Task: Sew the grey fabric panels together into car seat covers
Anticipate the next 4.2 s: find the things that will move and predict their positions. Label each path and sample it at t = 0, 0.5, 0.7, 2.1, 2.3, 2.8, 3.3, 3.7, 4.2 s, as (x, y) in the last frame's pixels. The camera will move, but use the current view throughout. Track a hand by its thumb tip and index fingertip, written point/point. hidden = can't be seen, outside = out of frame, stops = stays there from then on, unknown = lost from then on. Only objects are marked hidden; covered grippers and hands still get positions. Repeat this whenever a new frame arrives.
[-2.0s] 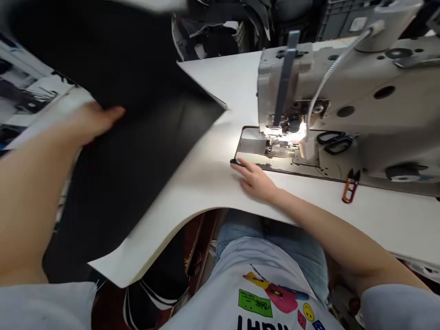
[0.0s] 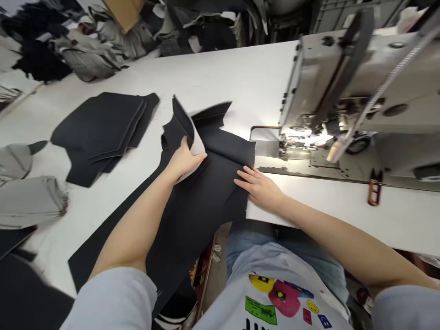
large black fabric panel with grey backing: (182, 202) (204, 194) (217, 196) (211, 190) (212, 190) (215, 185) stops
small curved grey and black fabric piece: (187, 138) (248, 170) (255, 166) (266, 176) (266, 176) (266, 175) (269, 175) stops
left hand: (203, 156)/(192, 146) (233, 173)/(237, 172) (224, 150)/(214, 129) (279, 158)/(277, 151) (282, 160)/(281, 157) (281, 165)/(283, 152) (284, 164)/(286, 152) stops
right hand: (249, 191)/(233, 182) (265, 190)/(262, 190) (264, 179)/(274, 190) (278, 200)/(273, 201) (284, 200)/(274, 199) (281, 194)/(279, 199) (283, 193)/(281, 198) stops

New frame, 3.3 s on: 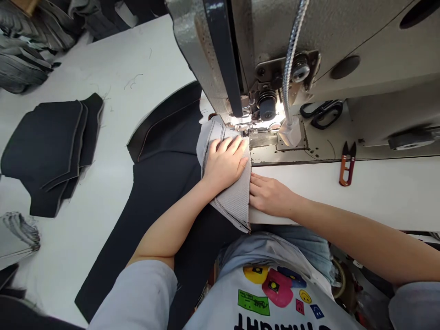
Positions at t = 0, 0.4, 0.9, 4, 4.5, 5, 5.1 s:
small curved grey and black fabric piece: (227, 174) (226, 174) (228, 173) hidden (228, 165) (225, 169) (226, 168)
narrow light grey fabric strip: hidden hidden hidden hidden (289, 177) (243, 173) (234, 171)

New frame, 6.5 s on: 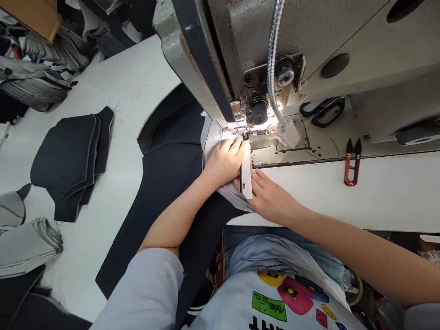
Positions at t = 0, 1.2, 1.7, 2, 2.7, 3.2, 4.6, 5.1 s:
large black fabric panel with grey backing: (172, 192) (178, 189) (178, 188) (174, 185) (172, 170) (171, 168) (163, 165) (169, 173)
small curved grey and black fabric piece: (223, 165) (223, 149) (222, 150) (222, 145) (214, 117) (213, 116) (210, 100) (216, 101)
narrow light grey fabric strip: (246, 170) (246, 159) (247, 160) (247, 157) (238, 138) (237, 137) hidden hidden
left hand: (246, 157)/(245, 141) (243, 172)/(248, 163) (245, 179)/(249, 176) (245, 176)/(248, 172) (242, 147)/(239, 148) (232, 146)/(237, 148) (236, 136)/(237, 136) (220, 117)/(217, 114)
right hand: (248, 194)/(235, 182) (248, 189)/(247, 192) (251, 191)/(250, 194) (253, 196)/(245, 186) (250, 165)/(245, 153) (250, 161)/(245, 154) (255, 154)/(250, 148) (258, 160)/(252, 155)

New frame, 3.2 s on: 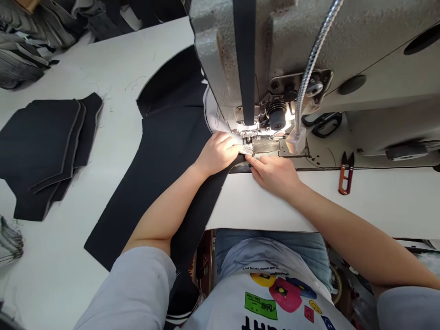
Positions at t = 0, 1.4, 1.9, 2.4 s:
large black fabric panel with grey backing: (170, 167) (161, 163) (164, 171) (76, 270)
small curved grey and black fabric piece: (219, 116) (217, 101) (221, 102) (174, 187)
left hand: (236, 148)/(239, 150) (240, 138)/(240, 139) (223, 118)/(219, 115) (180, 222)/(189, 199)
right hand: (253, 165)/(247, 157) (257, 158)/(252, 151) (261, 164)/(254, 159) (238, 176)/(225, 162)

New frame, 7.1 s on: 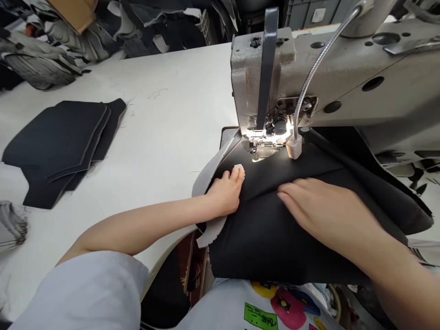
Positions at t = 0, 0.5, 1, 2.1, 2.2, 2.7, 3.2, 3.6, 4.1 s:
large black fabric panel with grey backing: (302, 215) (299, 202) (295, 203) (291, 203) (292, 203) (292, 204) (290, 206) (290, 208) (287, 210)
small curved grey and black fabric piece: (214, 183) (216, 160) (213, 157) (216, 168) (214, 168) (213, 165) (200, 162) (205, 176) (201, 172)
left hand: (234, 194)/(242, 169) (226, 172)/(244, 159) (223, 170)/(248, 156) (223, 178)/(245, 163) (225, 184)/(249, 169) (232, 169)/(253, 157) (225, 185)/(249, 170) (227, 188)/(244, 184) (219, 177)/(229, 165)
right hand: (286, 195)/(284, 193) (256, 177)/(246, 166) (259, 179)/(249, 171) (269, 164)/(257, 159) (272, 164)/(256, 161) (272, 166)/(258, 166) (273, 166)/(258, 158) (269, 170)/(257, 162) (233, 196)/(244, 190)

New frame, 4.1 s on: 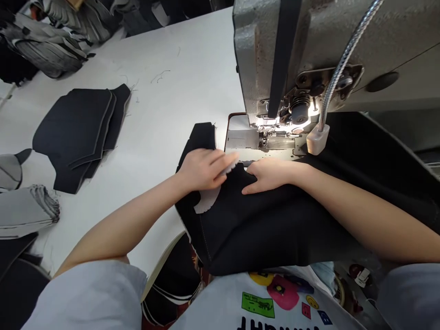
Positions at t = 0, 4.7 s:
large black fabric panel with grey backing: (299, 211) (293, 219)
small curved grey and black fabric piece: (205, 165) (225, 147)
left hand: (225, 171)/(236, 158) (199, 211)/(195, 219)
right hand: (239, 192)/(251, 185) (277, 150)/(267, 143)

